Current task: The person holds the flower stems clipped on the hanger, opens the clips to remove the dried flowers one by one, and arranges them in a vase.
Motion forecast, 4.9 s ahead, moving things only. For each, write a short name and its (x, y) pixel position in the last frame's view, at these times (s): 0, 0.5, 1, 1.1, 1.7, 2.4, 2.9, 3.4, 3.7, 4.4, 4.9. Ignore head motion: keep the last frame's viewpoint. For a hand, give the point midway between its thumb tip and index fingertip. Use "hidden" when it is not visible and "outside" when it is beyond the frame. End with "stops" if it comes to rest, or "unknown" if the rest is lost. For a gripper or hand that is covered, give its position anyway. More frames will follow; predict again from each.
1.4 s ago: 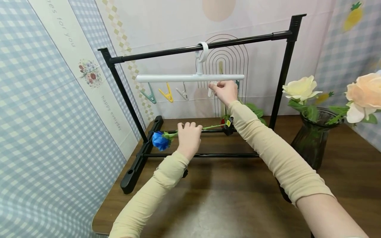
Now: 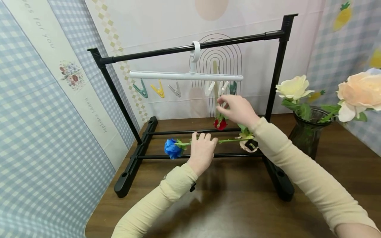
blue rose: (183, 145) (183, 147) (185, 149) (186, 150) (195, 147) (258, 64) (326, 34) (334, 50) (326, 67) (304, 85) (304, 93)
left hand: (215, 145) (216, 146) (217, 150) (217, 150) (236, 146) (249, 161) (272, 146) (294, 134) (297, 137) (296, 137) (293, 135)
right hand: (218, 107) (222, 141) (228, 148) (229, 149) (240, 140) (291, 89) (316, 82) (323, 90) (318, 104) (308, 116) (308, 115)

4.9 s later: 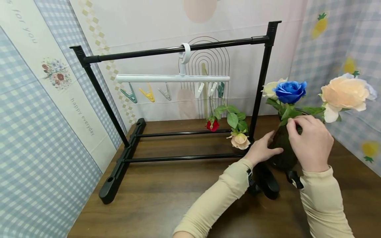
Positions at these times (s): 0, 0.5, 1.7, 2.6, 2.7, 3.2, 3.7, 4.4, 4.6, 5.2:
red rose: (212, 114) (212, 114) (215, 117) (211, 119) (209, 119) (201, 119) (199, 126) (198, 140) (198, 140) (200, 148)
white hanger with colored clips: (174, 78) (174, 78) (177, 79) (179, 78) (179, 78) (179, 78) (182, 78) (184, 78) (179, 78) (179, 78)
left hand: (279, 138) (252, 127) (217, 107) (212, 109) (210, 110) (200, 120) (197, 127) (195, 140) (194, 140) (197, 147)
right hand: (292, 119) (260, 112) (213, 88) (215, 89) (215, 89) (217, 89) (219, 89) (223, 93) (220, 102) (217, 145)

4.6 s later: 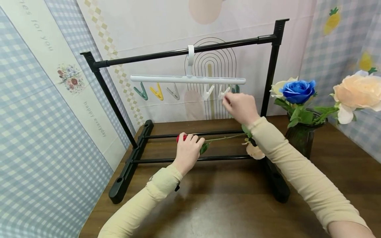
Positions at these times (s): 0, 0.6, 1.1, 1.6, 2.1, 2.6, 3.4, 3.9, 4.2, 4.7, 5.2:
red rose: (204, 142) (207, 150) (214, 154) (225, 122) (308, 58) (347, 60) (330, 93) (320, 102) (327, 101) stops
left hand: (201, 142) (203, 148) (212, 151) (234, 161) (259, 146) (280, 136) (295, 141) (294, 141) (293, 141) (271, 131) (234, 107)
right hand: (227, 103) (224, 147) (230, 151) (254, 127) (311, 88) (325, 92) (314, 118) (309, 124) (307, 127) (269, 125) (243, 89)

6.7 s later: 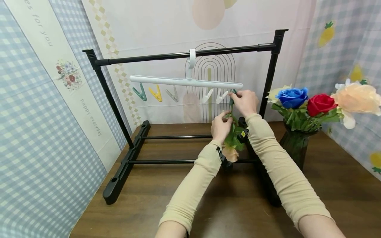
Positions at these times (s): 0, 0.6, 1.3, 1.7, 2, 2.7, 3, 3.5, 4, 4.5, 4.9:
peach rose with leafy stem: (233, 139) (195, 133) (192, 149) (190, 151) (189, 150) (187, 151) (190, 151) (190, 154) (210, 130) (304, 63) (332, 51)
white hanger with colored clips: (188, 82) (190, 83) (192, 83) (196, 83) (201, 84) stops
left hand: (232, 113) (219, 123) (219, 148) (220, 150) (221, 148) (217, 150) (215, 153) (220, 150) (238, 160) (258, 159) (272, 144)
right hand: (234, 99) (236, 99) (239, 103) (241, 101) (246, 105) (227, 150) (228, 153) (231, 153) (247, 137) (298, 105) (313, 95)

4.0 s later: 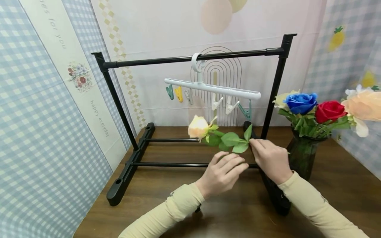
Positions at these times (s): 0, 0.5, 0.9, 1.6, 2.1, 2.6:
peach rose with leafy stem: (215, 135) (316, 68) (345, 56) (341, 81) (333, 86) (326, 104)
left hand: (244, 165) (264, 165) (279, 149) (295, 149) stops
right hand: (253, 142) (307, 111) (322, 101) (322, 110) (319, 114) (315, 128)

